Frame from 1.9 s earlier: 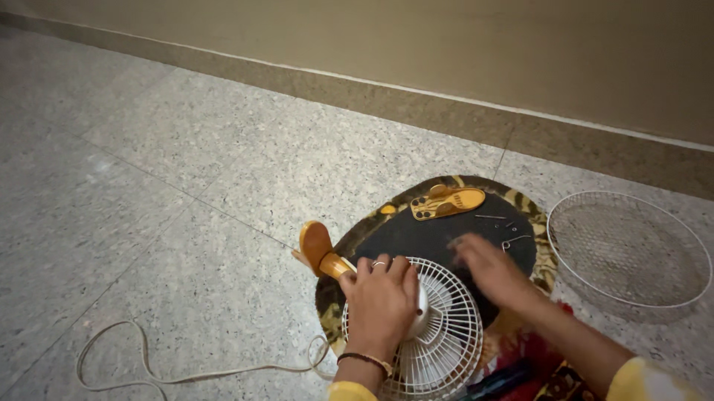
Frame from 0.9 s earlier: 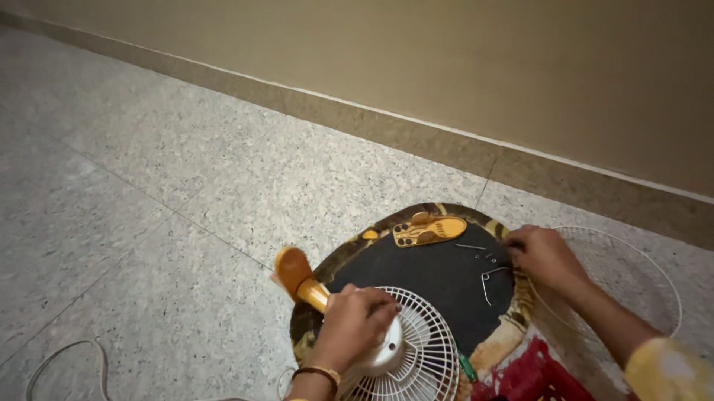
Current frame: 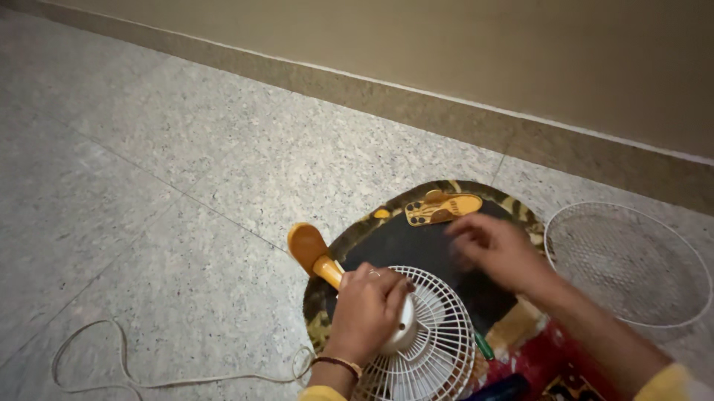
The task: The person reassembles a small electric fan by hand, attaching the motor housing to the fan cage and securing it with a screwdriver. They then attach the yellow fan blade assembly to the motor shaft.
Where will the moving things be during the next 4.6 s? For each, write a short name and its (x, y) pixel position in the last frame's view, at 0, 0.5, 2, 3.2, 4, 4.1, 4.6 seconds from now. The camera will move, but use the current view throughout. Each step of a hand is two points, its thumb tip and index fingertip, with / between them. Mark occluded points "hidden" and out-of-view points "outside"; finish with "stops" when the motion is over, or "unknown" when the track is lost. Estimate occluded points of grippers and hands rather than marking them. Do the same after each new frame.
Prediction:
left hand: (404, 283)/(407, 289) (410, 297)/(394, 287) (407, 295)/(396, 286) (404, 350)/(392, 267) (394, 354)/(392, 278) (395, 355)/(392, 275) (398, 355)/(393, 287)
right hand: (460, 245)/(451, 238) (416, 329)/(420, 317) (437, 324)/(426, 316) (417, 318)/(409, 309) (410, 335)/(405, 329) (407, 338)/(405, 331) (442, 322)/(444, 319)

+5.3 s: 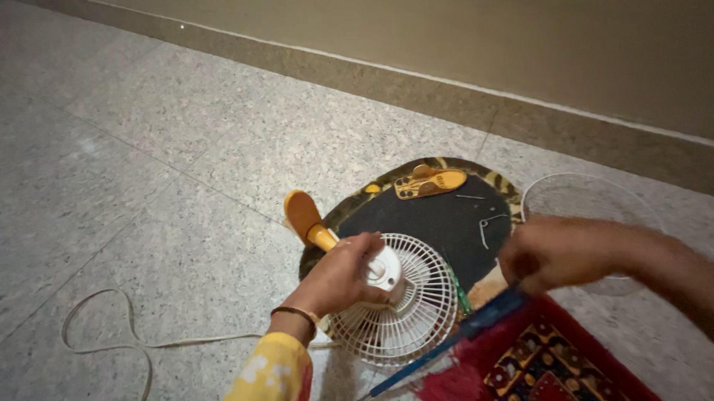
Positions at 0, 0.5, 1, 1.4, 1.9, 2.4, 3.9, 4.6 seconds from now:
blue screwdriver: (469, 329) (458, 294) (496, 132) (452, 140) (440, 154) (387, 169) (390, 159) (387, 155)
right hand: (529, 291)/(531, 288) (462, 271)/(454, 257) (535, 45)/(515, 25) (478, 74)/(465, 55) (468, 79)/(452, 66) (356, 101)/(372, 79) (352, 111)/(372, 79) (351, 95)/(373, 62)

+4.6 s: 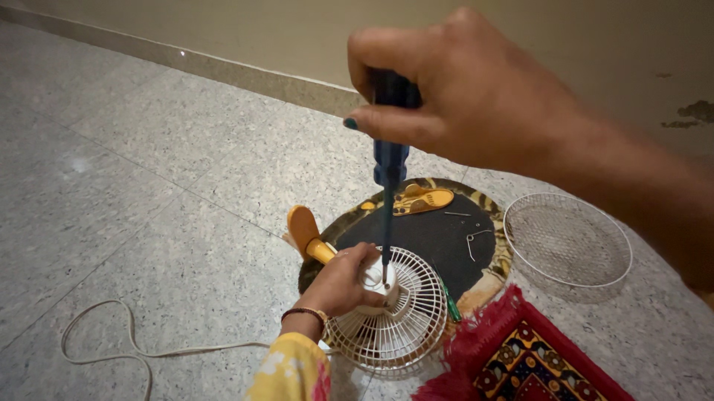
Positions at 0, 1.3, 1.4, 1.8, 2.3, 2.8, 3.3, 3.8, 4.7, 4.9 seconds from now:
blue screwdriver: (389, 167) (392, 163) (389, 162) (391, 165) (383, 175) (396, 161) (467, 170) (464, 278) (489, 320) (489, 320)
white motor housing cap: (378, 277) (377, 277) (377, 277) (376, 274) (377, 275) (376, 277) (376, 276) (373, 271) (371, 244) (371, 244)
left hand: (383, 304)/(374, 252) (382, 303)/(373, 255) (382, 301)/(374, 255) (388, 298)/(373, 244) (386, 299)/(376, 247) (382, 302)/(383, 259) (378, 304)/(386, 254) (370, 300)/(385, 252) (363, 241)/(369, 243) (366, 244)/(371, 245)
right hand: (359, 120)/(377, 95) (350, 121)/(375, 95) (349, 123)/(380, 90) (363, 150)/(369, 103) (344, 162)/(391, 121) (372, 113)/(382, 99) (421, 125)/(424, 92) (462, 289)/(461, 261) (436, 269)/(439, 261) (414, 265)/(411, 255)

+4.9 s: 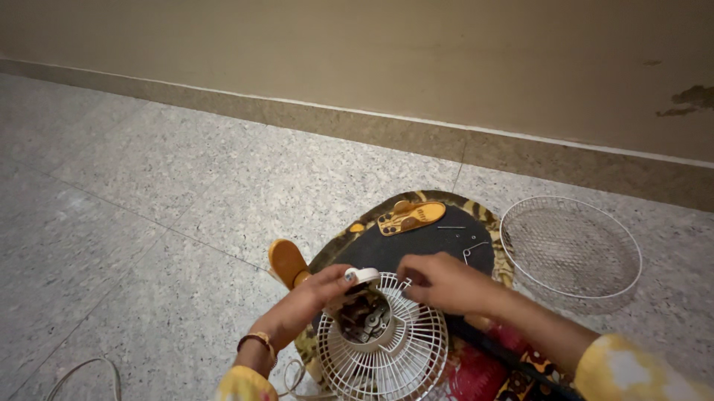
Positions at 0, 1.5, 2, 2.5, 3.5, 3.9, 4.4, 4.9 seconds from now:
white motor housing cap: (358, 277) (368, 310) (369, 314) (368, 314) (369, 312) (370, 314) (359, 310) (365, 307)
left hand: (352, 279)/(359, 276) (370, 351)/(374, 282) (369, 350)/(378, 300) (369, 353)/(379, 293) (361, 355)/(386, 290) (365, 351)/(383, 291) (341, 339)/(332, 291) (349, 301)/(345, 280)
right hand: (406, 295)/(403, 283) (393, 315)/(383, 305) (393, 317)/(383, 304) (395, 322)/(389, 298) (403, 333)/(396, 302) (394, 337)/(393, 301) (376, 340)/(363, 284) (384, 338)/(359, 288)

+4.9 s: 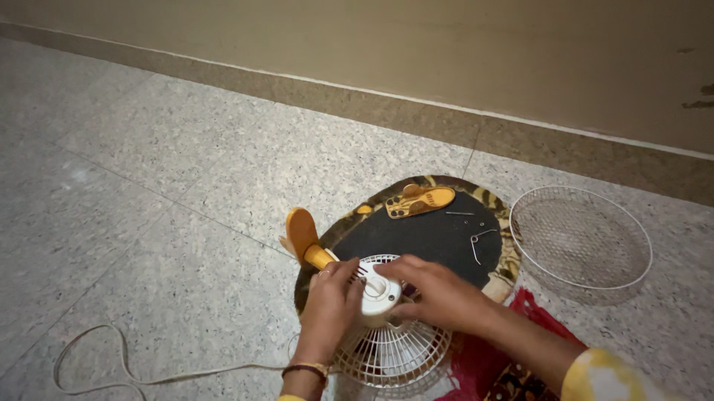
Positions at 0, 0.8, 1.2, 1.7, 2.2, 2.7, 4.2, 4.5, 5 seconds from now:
left hand: (359, 283)/(355, 262) (366, 293)/(359, 263) (370, 296)/(368, 265) (378, 301)/(367, 264) (390, 304)/(361, 263) (387, 302)/(359, 263) (357, 301)/(357, 272) (351, 297)/(341, 287) (360, 299)/(361, 271)
right hand: (394, 321)/(370, 270) (399, 303)/(374, 270) (401, 305)/(374, 271) (403, 296)/(382, 263) (409, 316)/(382, 260) (413, 316)/(383, 258) (397, 295)/(387, 267) stops

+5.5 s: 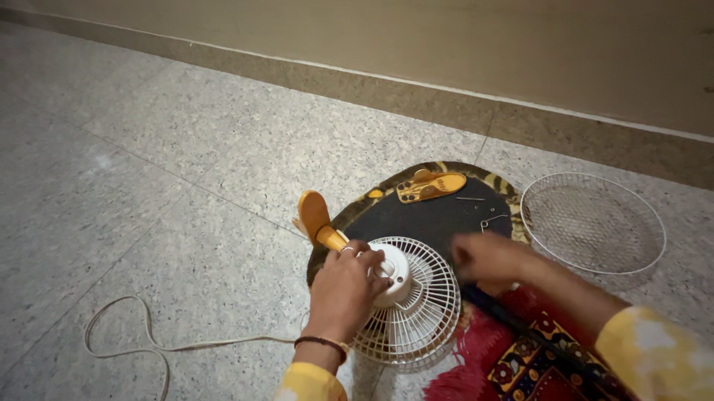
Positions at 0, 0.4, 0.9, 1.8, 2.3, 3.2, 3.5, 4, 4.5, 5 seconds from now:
blue screwdriver: (508, 319) (493, 261) (447, 117) (387, 161) (373, 165) (372, 159) (375, 150) (374, 205) (398, 172) (392, 179)
right hand: (459, 276)/(459, 262) (484, 268)/(485, 241) (462, 34)/(456, 28) (401, 88)/(408, 37) (394, 86)/(404, 33) (390, 92)/(400, 40) (378, 96)/(391, 21) (342, 175)/(358, 135) (390, 110)/(416, 64) (394, 104)/(419, 58)

